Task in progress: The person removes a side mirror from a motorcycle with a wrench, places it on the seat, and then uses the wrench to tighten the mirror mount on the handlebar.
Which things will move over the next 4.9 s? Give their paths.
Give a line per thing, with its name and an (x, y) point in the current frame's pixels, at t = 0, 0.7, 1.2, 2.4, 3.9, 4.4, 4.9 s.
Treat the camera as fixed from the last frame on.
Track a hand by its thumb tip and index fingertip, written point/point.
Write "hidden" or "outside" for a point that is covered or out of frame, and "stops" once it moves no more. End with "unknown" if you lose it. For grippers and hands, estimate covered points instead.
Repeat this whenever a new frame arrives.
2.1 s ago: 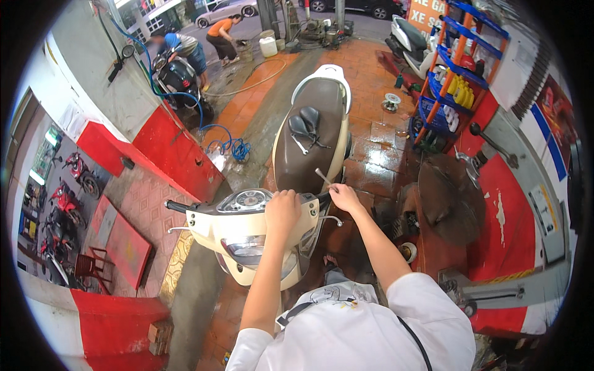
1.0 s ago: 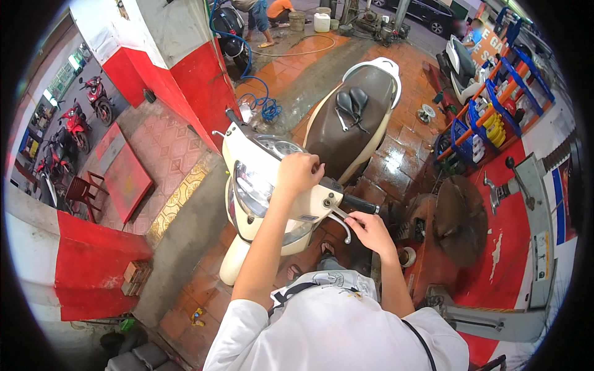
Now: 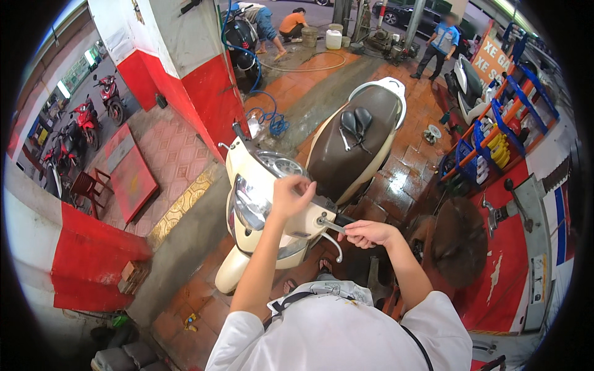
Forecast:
silver combination wrench: (339, 229) (340, 231) (340, 231) (342, 230) (303, 192) (304, 195) (298, 201)
left hand: (310, 187)/(305, 192) (348, 221)/(352, 235) (345, 216)/(342, 237) (342, 218)/(356, 230) (362, 229)/(358, 222) (362, 231)/(366, 216) (277, 220)/(273, 216)
right hand: (346, 233)/(340, 241) (363, 216)/(360, 211) (353, 229)/(355, 222) (376, 241)/(375, 232) (282, 161)/(287, 163) (289, 183)/(290, 165) (288, 191)/(288, 179)

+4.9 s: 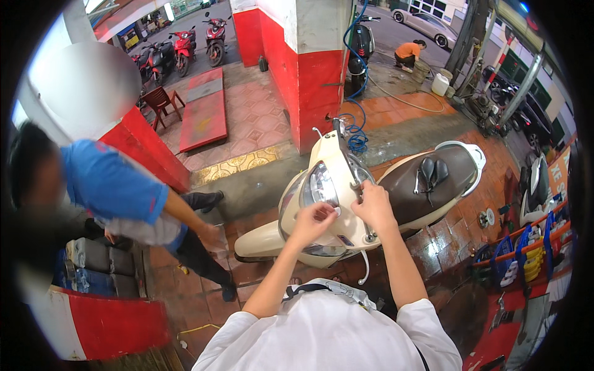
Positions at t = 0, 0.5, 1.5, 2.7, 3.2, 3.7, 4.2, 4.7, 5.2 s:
silver combination wrench: (363, 212) (331, 250) (389, 218) (395, 244) stops
left hand: (338, 219)/(336, 214) (327, 234)/(329, 230) (369, 243)/(368, 233) (364, 244)/(372, 236) (366, 242)/(371, 234) (369, 241)/(373, 235) stops
right hand: (359, 200)/(365, 189) (333, 254)/(336, 248) (400, 203)/(390, 211) (398, 222)/(395, 239) stops

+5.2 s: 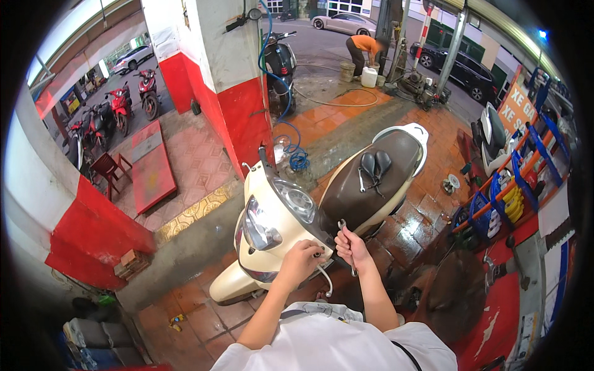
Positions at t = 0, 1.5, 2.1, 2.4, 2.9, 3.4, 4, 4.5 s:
left hand: (321, 258)/(323, 252) (317, 257)/(322, 251) (320, 257)/(324, 249) (321, 257)/(321, 249) (255, 243)/(271, 250) (313, 259)/(321, 250) stops

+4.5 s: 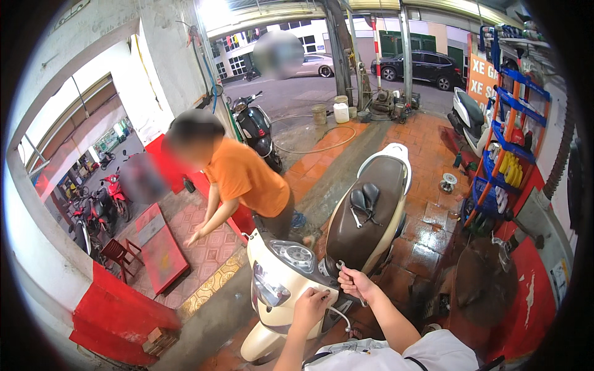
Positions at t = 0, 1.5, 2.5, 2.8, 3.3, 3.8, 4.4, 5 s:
small metal mirror mount bolt: (325, 298) (329, 296) (326, 294) (327, 294) (326, 295) (324, 295) (322, 297) (323, 285)
left hand: (328, 300)/(328, 293) outside (331, 300)/(331, 294) (329, 300)/(330, 292) (330, 299)/(329, 291) (327, 299)/(327, 292) (325, 301)/(327, 294) (322, 281)/(319, 280)
right hand: (344, 267)/(350, 279) (348, 264)/(354, 276) (345, 265)/(351, 277) (345, 265)/(351, 277) (346, 265)/(352, 278) (345, 267)/(351, 280) (337, 273)/(346, 284) (332, 286)/(332, 282)

